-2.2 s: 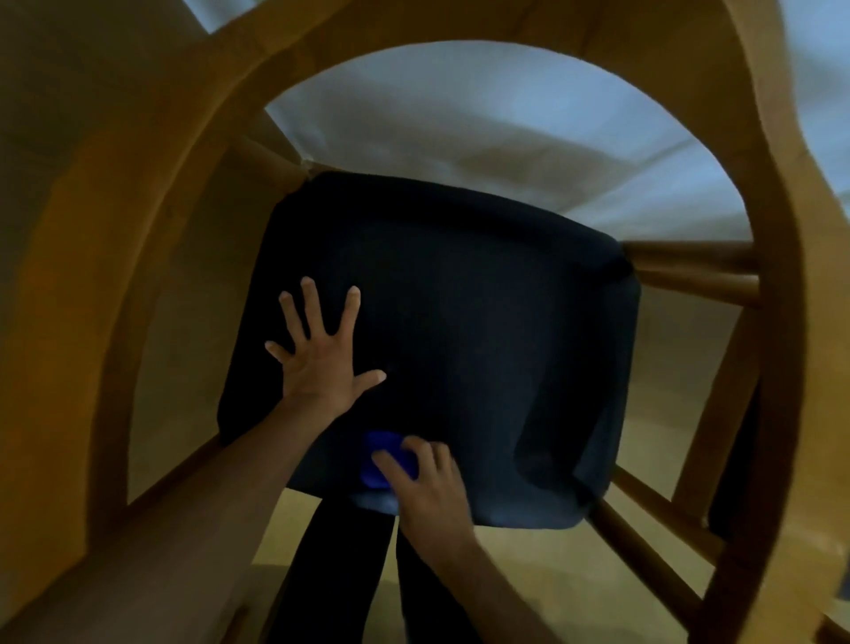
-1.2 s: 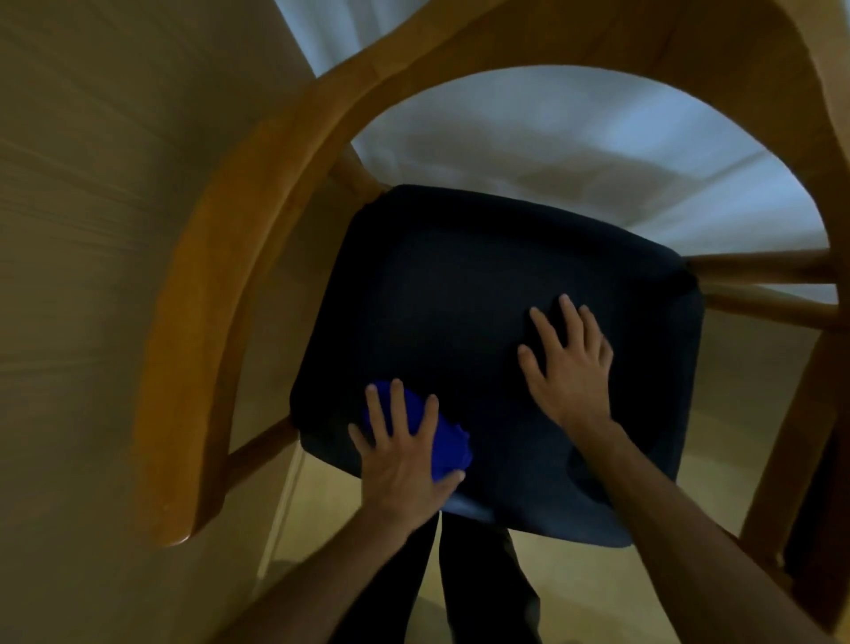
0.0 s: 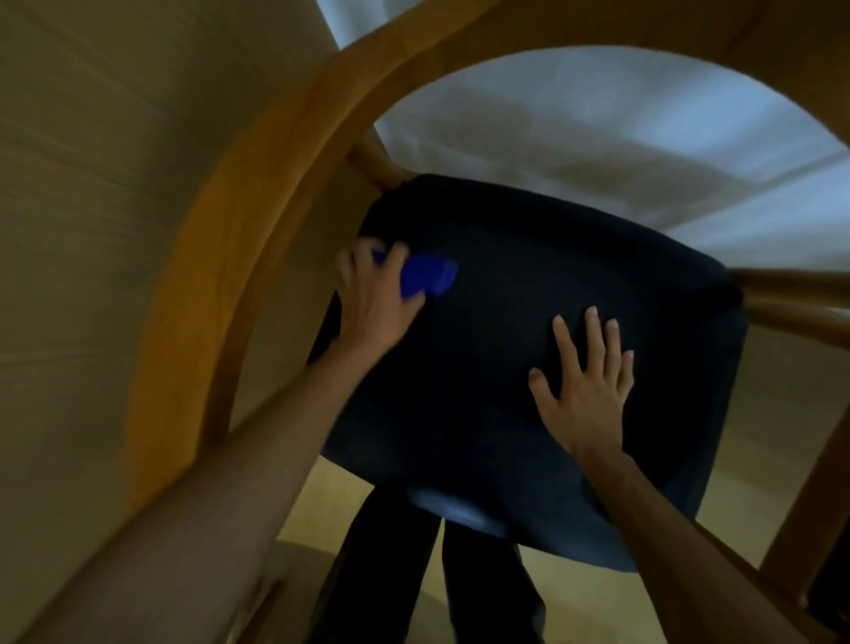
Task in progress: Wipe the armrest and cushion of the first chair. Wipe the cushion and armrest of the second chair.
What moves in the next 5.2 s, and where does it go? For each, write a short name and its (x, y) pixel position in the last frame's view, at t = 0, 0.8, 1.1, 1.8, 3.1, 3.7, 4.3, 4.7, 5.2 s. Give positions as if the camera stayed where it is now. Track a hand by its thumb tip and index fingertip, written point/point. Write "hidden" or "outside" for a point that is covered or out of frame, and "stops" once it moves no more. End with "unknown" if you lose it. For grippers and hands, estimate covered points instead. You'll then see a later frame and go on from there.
blue cleaning cloth: (414, 275) (572, 404) (582, 387) (680, 459) (512, 475) (618, 470) hidden hidden hidden
left hand: (413, 293)/(399, 253) (593, 447)/(595, 387) (508, 386)/(509, 312) (445, 401)/(453, 326) (427, 394)/(447, 330) (589, 438)/(643, 350) unknown
right hand: (534, 370)/(560, 322) (606, 351)/(601, 325) (547, 401)/(575, 349) (676, 470)/(698, 426) (508, 549)/(503, 474) (609, 508)/(641, 450) unknown

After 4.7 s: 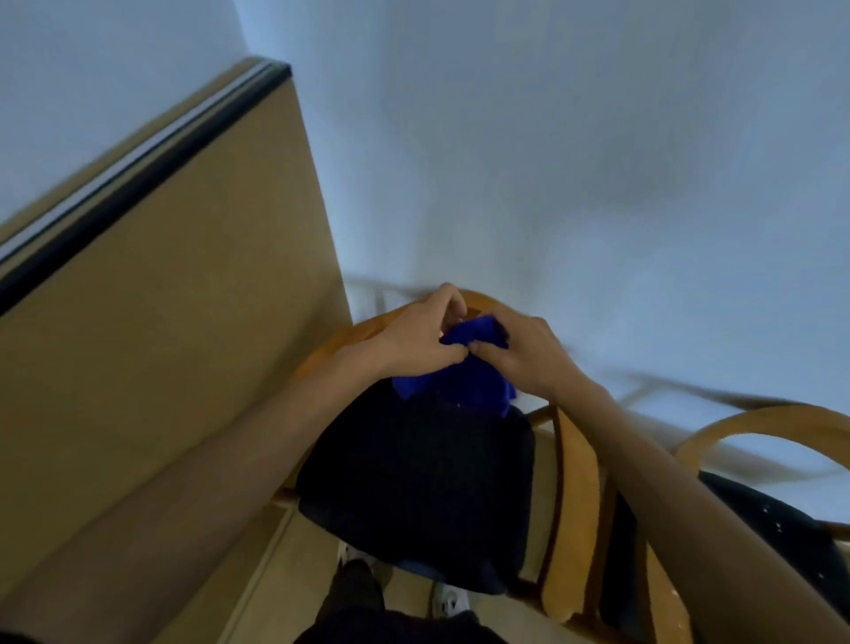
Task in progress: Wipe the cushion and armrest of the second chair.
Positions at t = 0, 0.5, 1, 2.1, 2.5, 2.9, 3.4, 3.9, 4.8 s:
blue cleaning cloth: (465, 368) (480, 391) (375, 465) outside outside outside outside outside outside
left hand: (465, 349)/(465, 320) (437, 389)/(437, 380) (337, 500)/(301, 439) outside outside outside outside outside outside
right hand: (470, 341)/(475, 331) (517, 363)/(513, 342) (419, 453)/(409, 405) (298, 608)/(232, 631) outside outside outside outside outside

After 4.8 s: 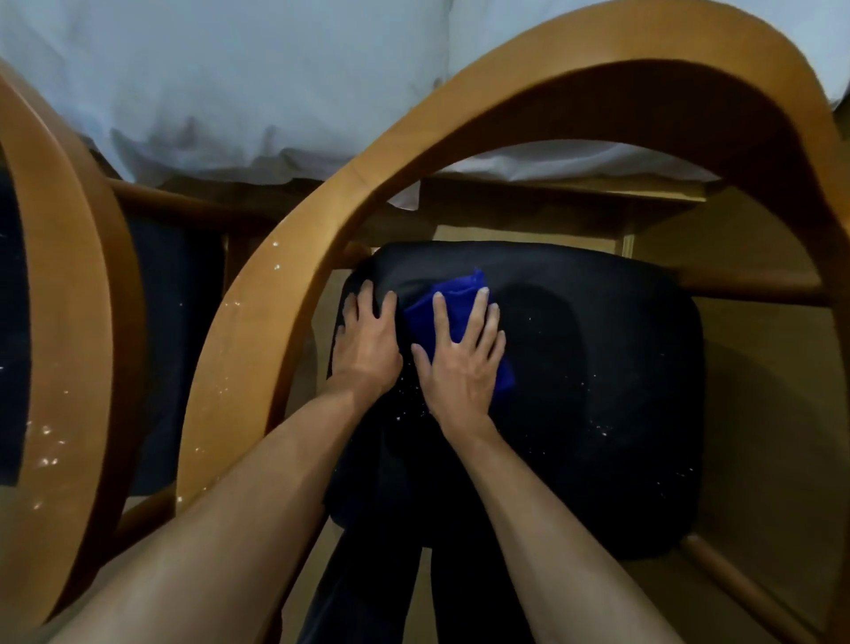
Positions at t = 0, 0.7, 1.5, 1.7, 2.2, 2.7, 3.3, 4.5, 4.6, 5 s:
blue cleaning cloth: (456, 325) (644, 334) (479, 468) (487, 478) (463, 512) (434, 349) (363, 474) (422, 297) (415, 300) (667, 378)
left hand: (388, 344)/(386, 282) (398, 336)/(405, 268) (392, 331)/(404, 268) (393, 328)/(405, 269) (390, 329)/(403, 268) (378, 303)/(393, 262) (402, 287)/(400, 266) (413, 431)/(392, 363) (413, 428)/(393, 366) (465, 386)/(452, 309)
right hand: (413, 350)/(445, 295) (615, 338)/(635, 302) (475, 484)/(452, 456) (503, 483)/(477, 471) (460, 528)/(434, 513) (411, 370)/(397, 340) (332, 503)/(313, 485) (413, 315)/(401, 270) (418, 324)/(398, 290) (643, 380)/(677, 352)

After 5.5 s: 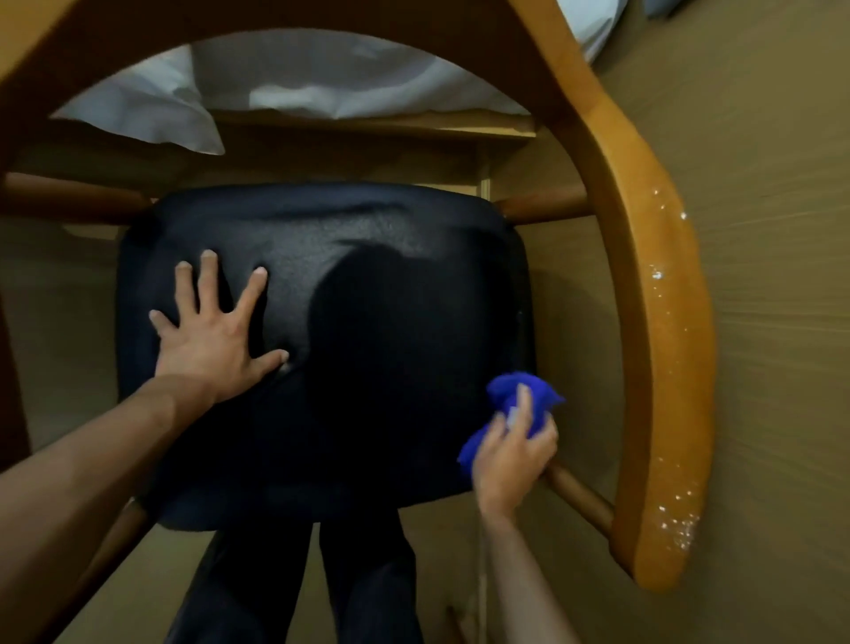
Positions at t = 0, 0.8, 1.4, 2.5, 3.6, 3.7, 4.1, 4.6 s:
blue cleaning cloth: (511, 414) (517, 314) (476, 247) (370, 257) (351, 460) (387, 459) (508, 425) (194, 517)
left hand: (286, 354)/(258, 265) (288, 350)/(262, 264) (287, 348)/(257, 264) (254, 365)/(220, 300) (267, 404)/(246, 324) (266, 422)/(255, 345) (231, 442)/(258, 367) (221, 433)/(254, 375)
right hand: (502, 406)/(518, 387) (509, 308)/(539, 295) (464, 242)/(493, 223) (398, 283)/(373, 252) (370, 486)/(344, 456) (415, 482)/(388, 449) (489, 429)/(522, 410) (169, 537)/(148, 515)

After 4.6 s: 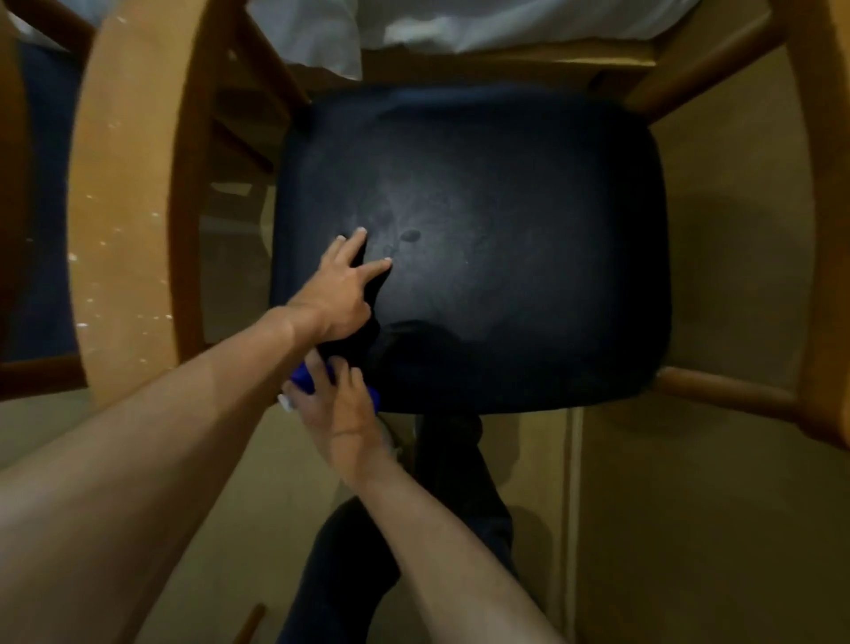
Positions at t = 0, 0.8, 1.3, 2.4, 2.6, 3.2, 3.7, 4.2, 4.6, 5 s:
blue cleaning cloth: (325, 381) (476, 357) (460, 315) (74, 333) (94, 24) outside outside outside outside outside
left hand: (356, 299)/(387, 251) (418, 335)/(409, 243) (390, 356)/(384, 292) (189, 461)/(25, 454) (156, 367)/outside (201, 225)/(45, 155) (249, 168)/(132, 75) outside outside outside
right hand: (306, 391)/(288, 372) (479, 384)/(473, 347) (460, 336)/(453, 292) (157, 332)/(69, 308) (138, 61)/outside outside outside outside outside outside

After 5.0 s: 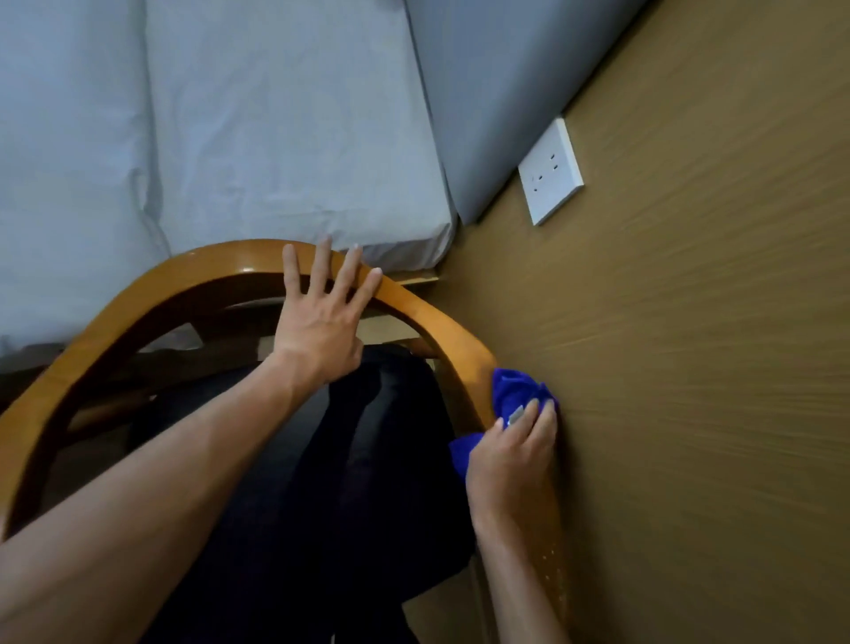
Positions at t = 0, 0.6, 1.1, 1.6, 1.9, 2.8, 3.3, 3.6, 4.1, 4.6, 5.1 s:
blue cleaning cloth: (511, 412) (517, 440) (550, 586) (541, 554) (549, 585) (487, 364) (502, 405) (301, 247) (39, 374) (34, 526) (199, 487)
left hand: (365, 336)/(378, 259) (398, 375)/(429, 308) (437, 403)/(474, 336) (437, 403)/(475, 337) (434, 402)/(473, 335) (438, 397)/(467, 334) (202, 361)/(217, 279) (172, 386)/(176, 317) (56, 513)/(55, 478) (30, 642)/(54, 618) (167, 621)/(162, 592)
right hand: (496, 426)/(527, 405) (508, 445)/(536, 429) (554, 578)/(570, 572) (523, 564)/(557, 545) (549, 572)/(570, 565) (461, 383)/(493, 351) (489, 411)/(518, 388) (286, 256)/(302, 221) (32, 404)/(12, 381) (43, 515)/(26, 520) (194, 495)/(194, 454)

